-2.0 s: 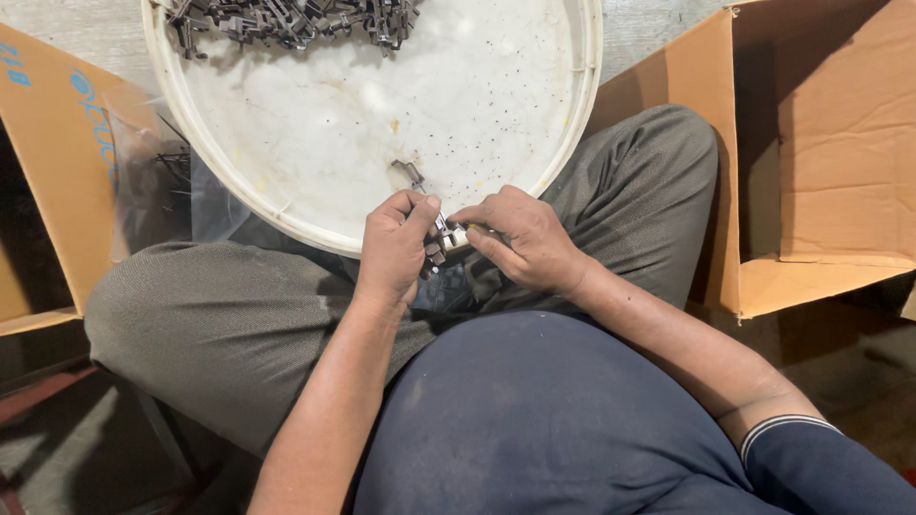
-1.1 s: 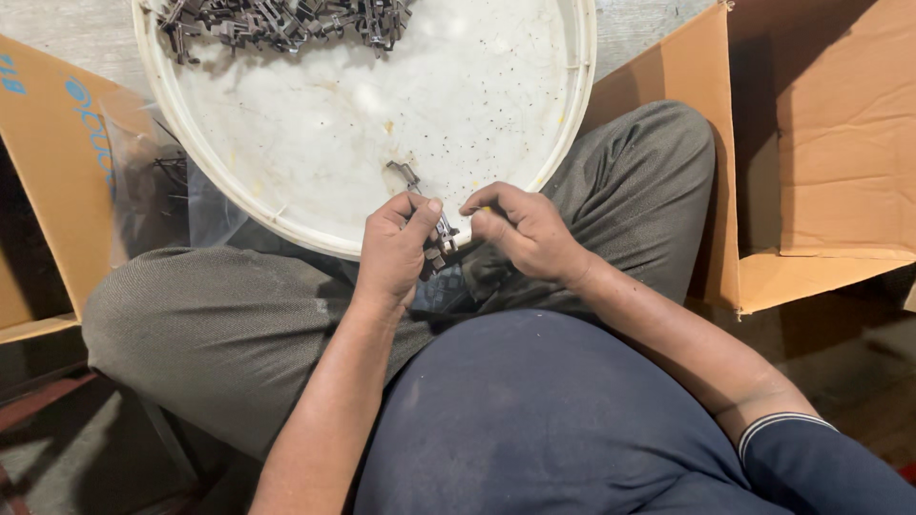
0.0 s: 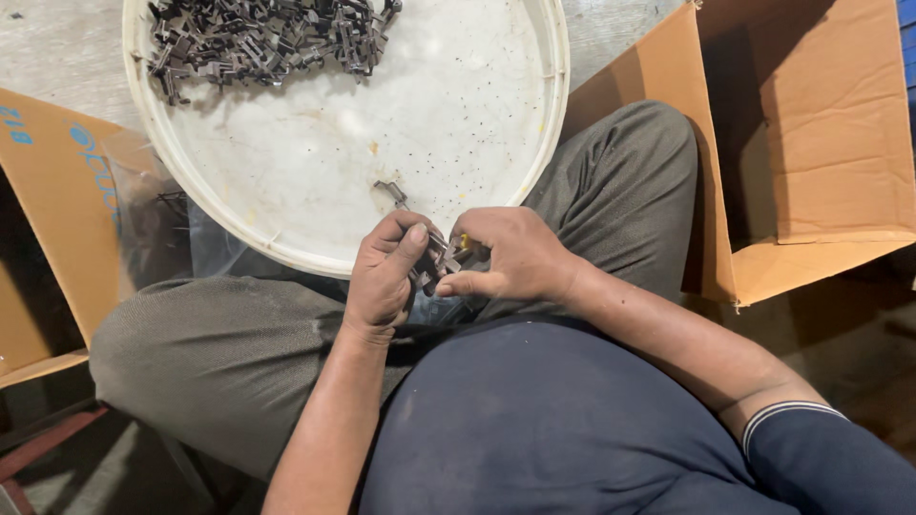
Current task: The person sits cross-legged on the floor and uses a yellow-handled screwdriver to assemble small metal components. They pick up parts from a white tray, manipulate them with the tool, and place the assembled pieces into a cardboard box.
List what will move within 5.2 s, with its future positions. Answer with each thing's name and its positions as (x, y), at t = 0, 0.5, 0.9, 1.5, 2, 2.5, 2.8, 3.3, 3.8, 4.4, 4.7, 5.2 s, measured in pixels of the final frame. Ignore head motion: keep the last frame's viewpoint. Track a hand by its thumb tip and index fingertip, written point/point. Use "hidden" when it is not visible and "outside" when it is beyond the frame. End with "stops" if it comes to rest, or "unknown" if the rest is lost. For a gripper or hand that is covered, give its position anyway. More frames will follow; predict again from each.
yellow-handled tool: (464, 248) (463, 248) (468, 258) (481, 225) (517, 228) (516, 228) (514, 227) (488, 233) (432, 197) (435, 167) (520, 180) (503, 205)
bunch of small dark metal parts: (435, 260) (435, 263) (434, 260) (439, 265) (438, 269) (436, 270) (435, 271) (439, 253) (363, 241) (363, 245) (44, 306) hidden
small dark metal bracket: (389, 190) (389, 190) (389, 190) (389, 190) (389, 190) (389, 190) (389, 190) (389, 190) (427, 186) (475, 180) (496, 177) (484, 198)
left hand: (422, 228)/(432, 230) (426, 229)/(435, 232) (423, 226)/(430, 228) (435, 227)/(449, 239) (440, 231)/(453, 242) (438, 229)/(451, 241) (438, 231)/(452, 241) (439, 231)/(447, 245) (305, 219)/(338, 209) (350, 217)/(338, 209) outside/(3, 273) outside
right hand: (443, 294)/(468, 245) (442, 297)/(484, 253) (440, 288)/(476, 263) (443, 250)/(485, 232) (442, 253)/(493, 240) (442, 251)/(492, 241) (441, 251)/(491, 238) (461, 261)/(476, 237) (412, 215)/(405, 185) (430, 191)/(437, 177) (486, 161)/(489, 159) (476, 177)/(478, 179)

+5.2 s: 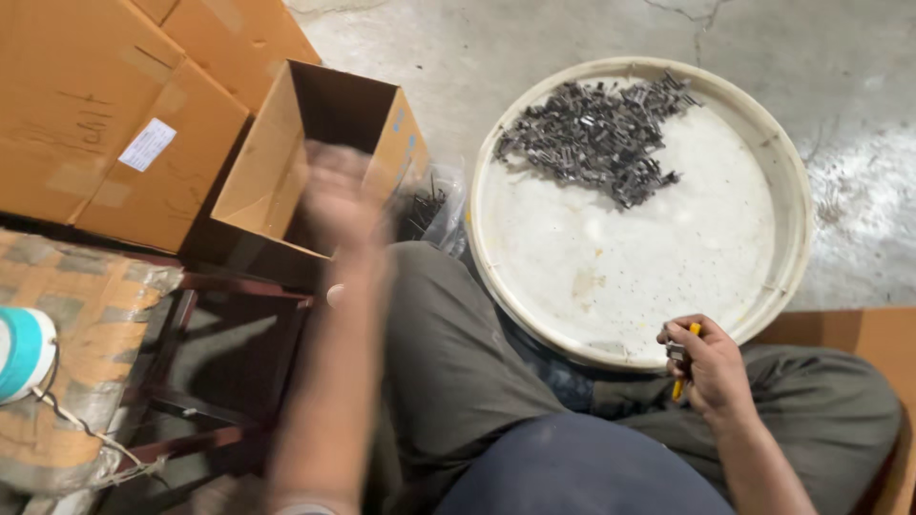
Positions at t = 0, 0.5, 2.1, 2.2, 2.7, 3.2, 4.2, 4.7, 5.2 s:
yellow-handled tool: (684, 360) (616, 339) (638, 340) (634, 343) (625, 349) (651, 366) (668, 362) stops
small dark metal bracket: (671, 345) (585, 343) (607, 330) (598, 331) (608, 337) (611, 343) stops
left hand: (354, 172)/(361, 172) (605, 346)/(606, 335) (599, 321)/(595, 333) (596, 314)/(599, 323) (595, 331)/(600, 333) (603, 334)/(606, 337) stops
right hand: (674, 326)/(673, 329) (604, 341)/(606, 340) (613, 345)/(612, 342) (611, 343)/(615, 337) (598, 349)/(625, 357) (597, 351)/(623, 363) (613, 347)/(646, 358) stops

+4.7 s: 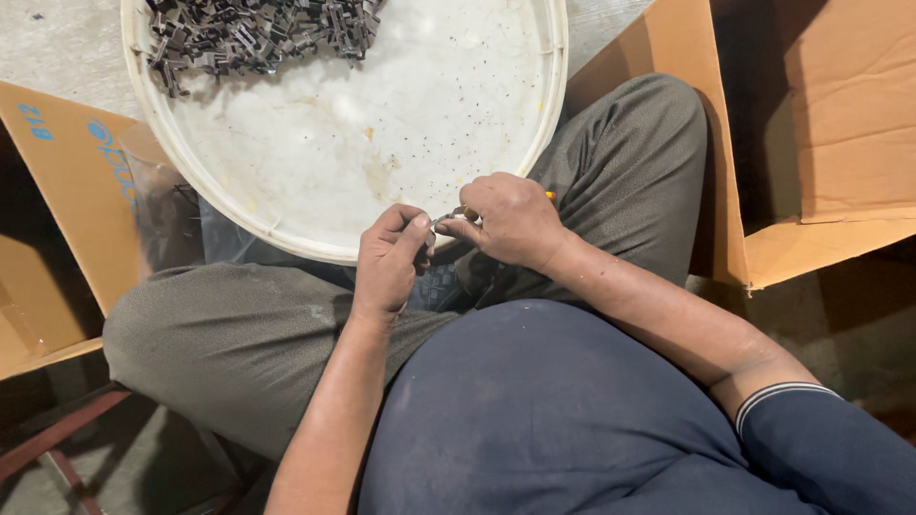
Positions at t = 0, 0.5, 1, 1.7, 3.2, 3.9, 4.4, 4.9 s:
right hand: (440, 228)/(478, 215) (441, 231)/(477, 216) (442, 229)/(477, 215) (440, 231)/(476, 218) (439, 232)/(476, 220) (440, 233)/(476, 221) (444, 233)/(477, 219) (454, 242)/(484, 234)

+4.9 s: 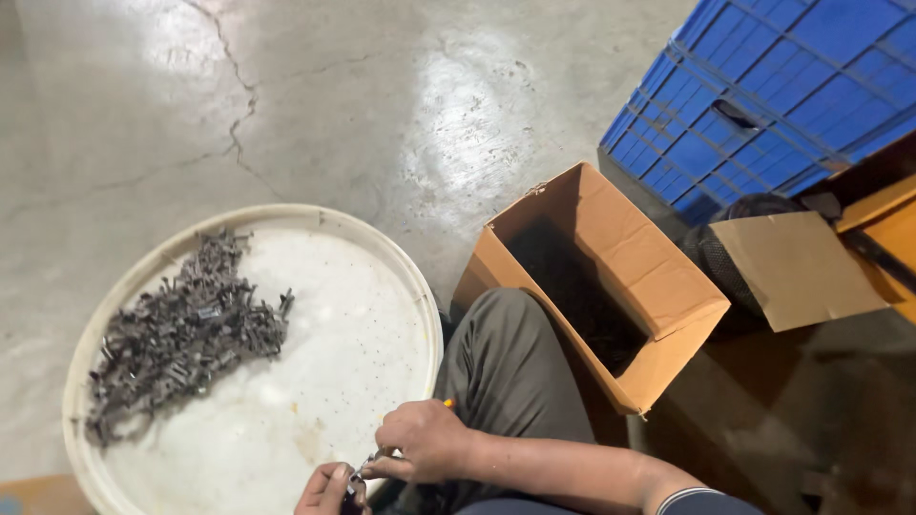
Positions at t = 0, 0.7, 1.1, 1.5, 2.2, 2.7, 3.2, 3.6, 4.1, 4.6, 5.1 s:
yellow-handled tool: (415, 428) (386, 448) (383, 445) (403, 434) (413, 425) (370, 448) (365, 473) stops
small dark metal bracket: (355, 479) (372, 505) (357, 479) (364, 470) (366, 466) (347, 460) (346, 494) (342, 506) (348, 489) stops
left hand: (343, 473)/(353, 476) (365, 496)/(371, 489) (342, 479)/(353, 487) (352, 476)/(358, 483) (352, 474)/(352, 478) (333, 471)/(335, 465) (347, 490)/(352, 488) (323, 479)/(335, 491) (332, 464)/(342, 476) stops
right hand: (370, 481)/(396, 459) (367, 457)/(379, 460) (372, 481)/(380, 447) (369, 473)/(382, 451) (372, 470)/(383, 444) (359, 468)/(358, 460) (358, 497)/(358, 494) outside/(366, 470) outside/(376, 469) stops

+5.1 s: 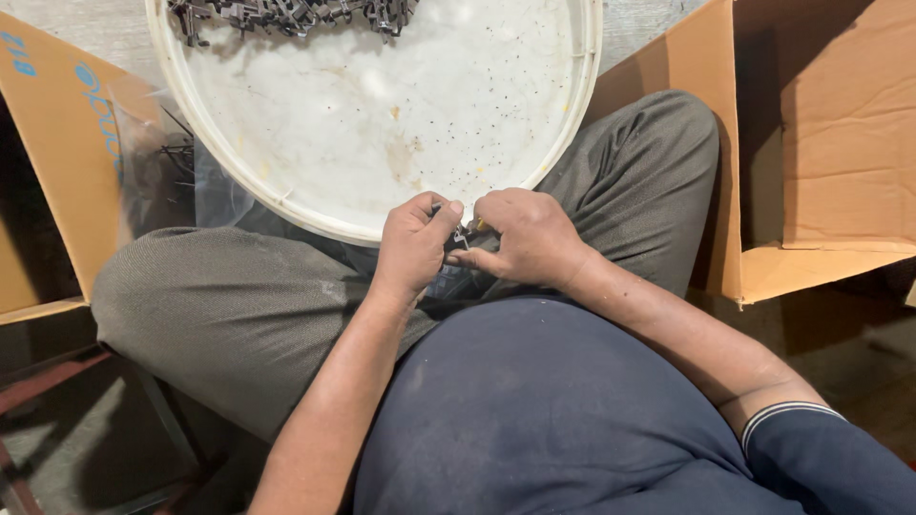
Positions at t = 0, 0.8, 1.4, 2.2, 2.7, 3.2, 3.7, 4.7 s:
yellow-handled tool: (481, 225) (483, 228) (484, 238) (475, 214) (476, 227) (477, 229) (492, 211) (518, 178)
small dark metal bracket: (458, 236) (460, 238) (461, 244) (426, 216) (438, 235) (446, 232) (452, 230) (454, 219)
left hand: (458, 204)/(460, 223) (459, 207)/(459, 229) (456, 211)/(457, 230) (426, 201)/(430, 205) (434, 194)/(439, 216) (441, 195)/(445, 217) (443, 213)/(443, 229) (456, 187)/(458, 198)
right hand: (457, 259)/(493, 231) (457, 263)/(493, 234) (459, 264)/(489, 243) (461, 230)/(459, 224) (476, 235)/(457, 211) (468, 239)/(456, 218) (473, 237)/(465, 223) (514, 212)/(508, 192)

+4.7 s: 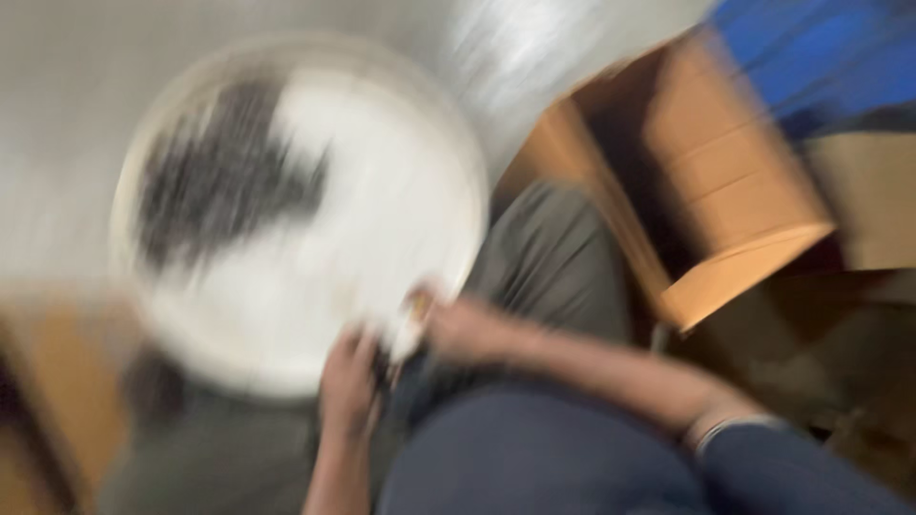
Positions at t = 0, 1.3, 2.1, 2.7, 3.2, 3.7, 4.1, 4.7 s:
yellow-handled tool: (419, 305) (409, 355) (420, 362) (413, 331) (422, 333) (436, 326) (412, 327) (330, 240)
small dark metal bracket: (381, 358) (396, 370) (392, 367) (394, 344) (398, 349) (396, 347) (396, 356) (331, 358)
left hand: (372, 331)/(378, 338) (382, 350)/(392, 353) (379, 344)/(389, 350) (385, 342)/(402, 349) (389, 347)/(404, 354) (389, 346)/(404, 355) (391, 341)/(402, 347) (320, 340)/(329, 333)
right hand: (425, 334)/(417, 318) (401, 405)/(422, 357) (397, 394)/(423, 366) (390, 368)/(420, 332) (388, 371)/(423, 339) (387, 370)/(416, 345) (395, 360)/(393, 325) (315, 272)/(318, 241)

